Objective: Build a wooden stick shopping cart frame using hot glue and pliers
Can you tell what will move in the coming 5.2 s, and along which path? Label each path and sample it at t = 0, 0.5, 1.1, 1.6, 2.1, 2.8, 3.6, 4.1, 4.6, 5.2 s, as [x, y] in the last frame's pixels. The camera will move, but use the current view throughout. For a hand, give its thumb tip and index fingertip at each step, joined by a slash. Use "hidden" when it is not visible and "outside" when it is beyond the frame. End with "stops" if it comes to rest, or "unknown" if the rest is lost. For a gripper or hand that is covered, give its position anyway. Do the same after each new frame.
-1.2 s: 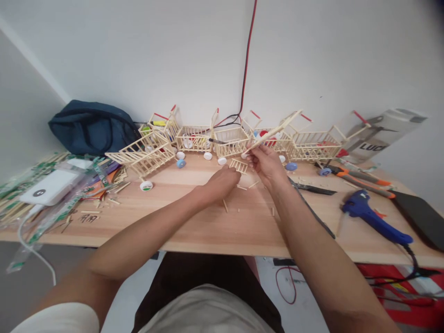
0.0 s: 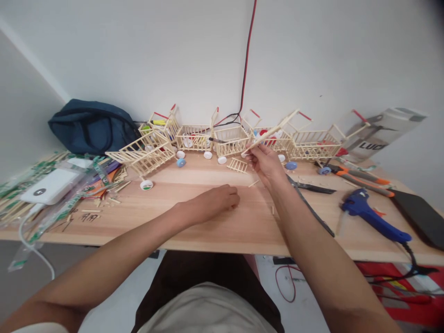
long ladder-like wooden stick panel: [271, 133] [267, 134] [247, 144] [207, 157] [204, 177] [207, 180] [207, 179] [203, 177] stops
small ladder-like wooden stick panel: [237, 165] [237, 165] [237, 165] [237, 165] [237, 165] [237, 165] [235, 165] [236, 160] [245, 160] [233, 190]
bunch of short wooden stick offcuts: [189, 210] [153, 216] hidden hidden hidden hidden hidden hidden hidden hidden
left hand: [234, 207]/[234, 212] [157, 206]/[160, 212] [122, 177]/[122, 187] [188, 158]/[185, 169] [183, 178]/[186, 174] [185, 187]/[189, 183] [185, 180]/[188, 180] [185, 174]/[186, 169] [188, 179]/[187, 173] [186, 175]/[184, 169]
right hand: [247, 146]/[248, 148] [243, 148]/[245, 151] [233, 156]/[235, 161] [223, 165]/[229, 174] [221, 182]/[228, 188] [224, 180]/[231, 192] [242, 171]/[241, 171] [244, 165]/[244, 167] [251, 159]/[256, 163] [241, 171]/[240, 174]

